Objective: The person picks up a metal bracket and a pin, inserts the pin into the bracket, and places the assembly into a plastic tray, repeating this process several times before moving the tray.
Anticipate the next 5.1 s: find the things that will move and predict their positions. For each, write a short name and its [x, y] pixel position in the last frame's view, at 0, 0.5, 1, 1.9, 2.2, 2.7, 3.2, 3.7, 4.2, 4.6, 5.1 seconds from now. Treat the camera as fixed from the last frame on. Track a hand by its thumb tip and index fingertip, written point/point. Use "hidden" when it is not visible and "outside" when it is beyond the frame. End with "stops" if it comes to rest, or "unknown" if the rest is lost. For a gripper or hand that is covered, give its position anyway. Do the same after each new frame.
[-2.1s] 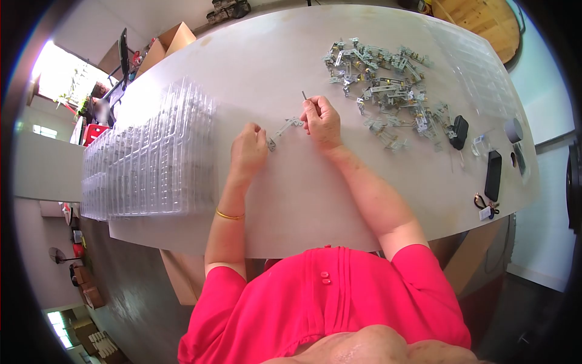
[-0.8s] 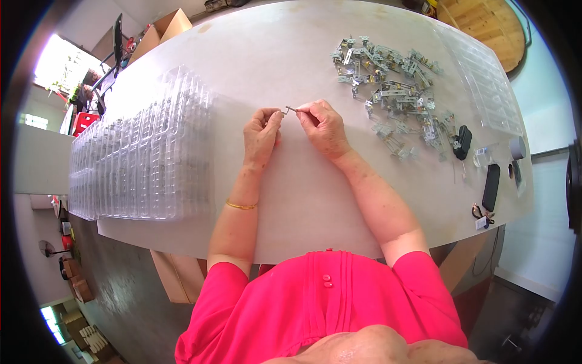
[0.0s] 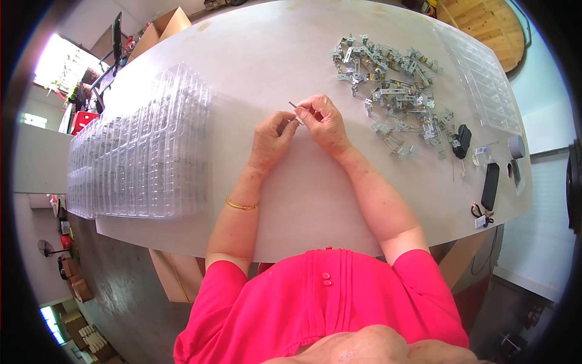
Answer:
thin metal pin: [294, 106] [292, 105] [291, 108] [309, 96] [293, 111] [308, 95] [285, 109] [287, 110] stops
silver metal bracket: [289, 123] [274, 117] [279, 117] [292, 127] [282, 125] [287, 107] [275, 110] [277, 112] [284, 123] [275, 111] [277, 113]
left hand: [294, 121]/[294, 117] [271, 109]/[278, 108] [278, 114]/[282, 109] [292, 122]/[289, 123] [283, 114]/[283, 117] [279, 110]/[285, 99] [274, 110]/[282, 114] [276, 114]/[280, 115] [288, 121]/[288, 121] [272, 111]/[280, 114] [275, 113]/[282, 118]
right hand: [299, 110]/[300, 108] [299, 111]/[301, 111] [299, 113]/[301, 110] [311, 101]/[306, 104] [300, 113]/[297, 115] [313, 98]/[308, 100] [291, 114]/[290, 114] [292, 114]/[295, 110] [296, 111]/[298, 105] [295, 111]/[295, 111] [295, 113]/[297, 112]

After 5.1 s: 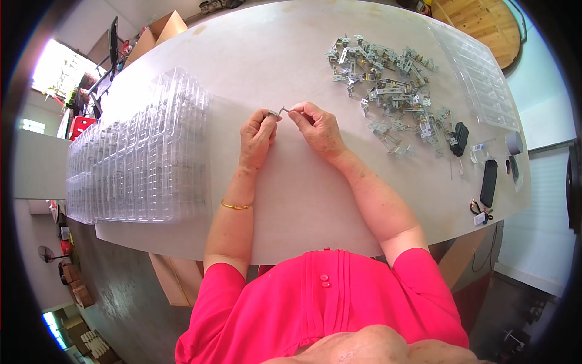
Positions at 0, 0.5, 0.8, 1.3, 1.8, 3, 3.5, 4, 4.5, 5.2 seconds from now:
thin metal pin: [286, 110] [284, 112] [290, 108] [293, 106] [305, 94] [297, 100] [302, 97] [305, 95] [309, 92] [305, 95]
silver metal bracket: [274, 116] [286, 122] [289, 129] [284, 122] [287, 104] [284, 105] [293, 113] [288, 114] [260, 106] [100, 137]
left hand: [272, 115]/[279, 120] [282, 124]/[284, 127] [292, 129]/[289, 128] [287, 124]/[283, 118] [284, 120]/[285, 112] [281, 118]/[282, 111] [288, 123]/[285, 114] [285, 123]/[281, 120] [253, 123]/[262, 119] [98, 137]/[101, 141]
right hand: [292, 114]/[293, 114] [297, 113]/[289, 115] [293, 112]/[291, 110] [296, 110]/[293, 110] [307, 101]/[308, 98] [301, 105]/[299, 105] [306, 99]/[303, 98] [308, 99]/[305, 98] [312, 97]/[309, 96] [308, 100]/[305, 100]

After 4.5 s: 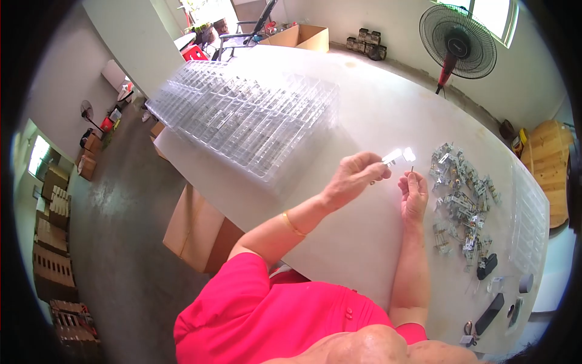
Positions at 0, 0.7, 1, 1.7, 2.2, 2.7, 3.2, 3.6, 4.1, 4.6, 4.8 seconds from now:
thin metal pin: [412, 170] [408, 170] [406, 170] [405, 170] [405, 171] [383, 179] [380, 182] [381, 182] [404, 176] [426, 171] [415, 169]
silver metal bracket: [392, 158] [245, 79] [251, 82] [256, 85] [256, 84] hidden hidden hidden hidden hidden hidden
silver metal bracket: [437, 235] [437, 235] [437, 235] [437, 235] [437, 235] [437, 235] [437, 235] [433, 235] [435, 197] [395, 166] [395, 171]
left hand: [382, 166]/[386, 167] [244, 78]/[243, 83] [251, 81]/[244, 88] [258, 85]/[251, 90] [254, 84]/[249, 86] [385, 160]/[388, 152] [438, 226]/[450, 220] [433, 225]/[446, 218] [428, 195]/[436, 183] [386, 170]/[389, 158] [386, 175]/[389, 163]
right hand: [412, 175]/[410, 174] [408, 176]/[406, 174] [407, 175]/[405, 174] [405, 176]/[404, 173] [406, 175]/[403, 174] [386, 184]/[387, 182] [384, 188]/[384, 187] [383, 185]/[384, 183] [392, 181]/[392, 180] [423, 175]/[422, 173] [416, 174]/[414, 173]

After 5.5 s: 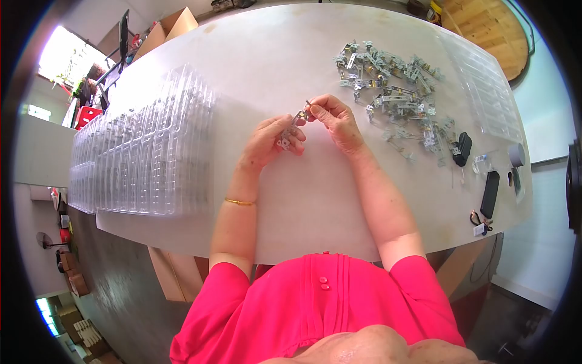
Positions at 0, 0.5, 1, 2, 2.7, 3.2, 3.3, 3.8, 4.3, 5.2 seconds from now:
silver metal bracket: [293, 126] [286, 117] [285, 115] [296, 120] [281, 115] [288, 118] [290, 118] [300, 129] [288, 123] [277, 109]
left hand: [287, 115]/[302, 124] [281, 111]/[290, 115] [282, 112]/[287, 115] [296, 122]/[297, 120] [276, 111]/[285, 112] [286, 117]/[291, 117] [288, 118]/[292, 118] [299, 127]/[302, 129] [285, 113]/[293, 121] [272, 109]/[284, 109]

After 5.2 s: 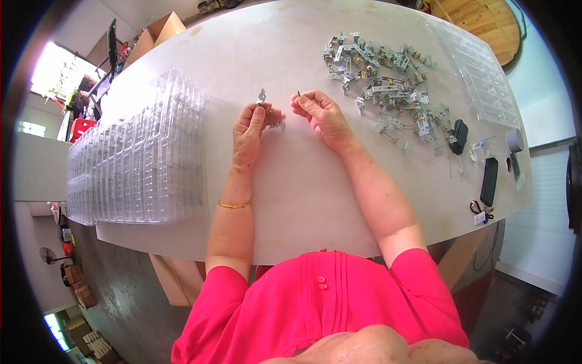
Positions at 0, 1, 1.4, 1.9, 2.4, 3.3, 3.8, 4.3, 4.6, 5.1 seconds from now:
thin metal pin: [299, 94] [281, 109] [281, 108] [288, 104] [299, 92] [283, 108] [284, 109] [288, 105] [296, 96] [287, 101]
silver metal bracket: [265, 107] [269, 113] [275, 118] [280, 121] [276, 114] [272, 114] [286, 120] [277, 115] [285, 108] [276, 99]
left hand: [259, 108]/[271, 107] [266, 110]/[272, 115] [273, 115]/[273, 117] [279, 120]/[277, 120] [273, 112]/[278, 118] [267, 111]/[273, 117] [284, 121]/[283, 122] [283, 117]/[278, 114] [279, 119]/[278, 112] [277, 115]/[276, 104]
right hand: [302, 98]/[297, 98] [287, 111]/[286, 114] [285, 111]/[285, 109] [289, 109]/[290, 109] [299, 99]/[299, 100] [287, 110]/[288, 112] [293, 110]/[287, 110] [291, 108]/[288, 107] [299, 100]/[295, 99] [294, 107]/[291, 105]

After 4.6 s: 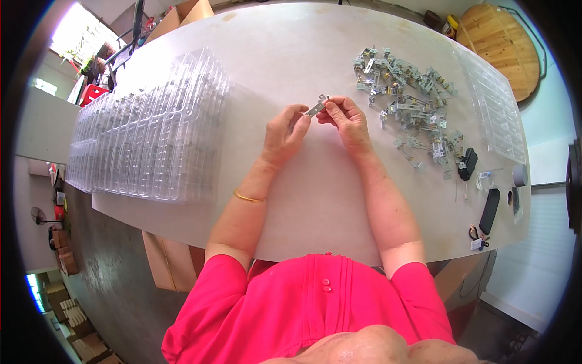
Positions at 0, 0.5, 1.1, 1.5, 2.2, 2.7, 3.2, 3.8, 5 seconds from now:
thin metal pin: [326, 99] [317, 102] [311, 109] [316, 105] [330, 97] [338, 91] [320, 101] stops
silver metal bracket: [315, 108] [307, 98] [307, 103] [301, 98] [314, 112] [299, 104] [111, 144] [121, 155] hidden
left hand: [307, 118]/[307, 111] [305, 113]/[304, 103] [310, 117]/[305, 102] [300, 110]/[301, 102] [311, 120]/[306, 108] [297, 113]/[292, 107] [113, 153]/[111, 151] [123, 158]/[122, 161] [167, 237]/[159, 237]
right hand: [329, 103]/[325, 101] [322, 109]/[320, 106] [318, 115]/[319, 111] [321, 112]/[321, 112] [332, 101]/[330, 98] [338, 98]/[335, 97] [324, 105]/[321, 106] stops

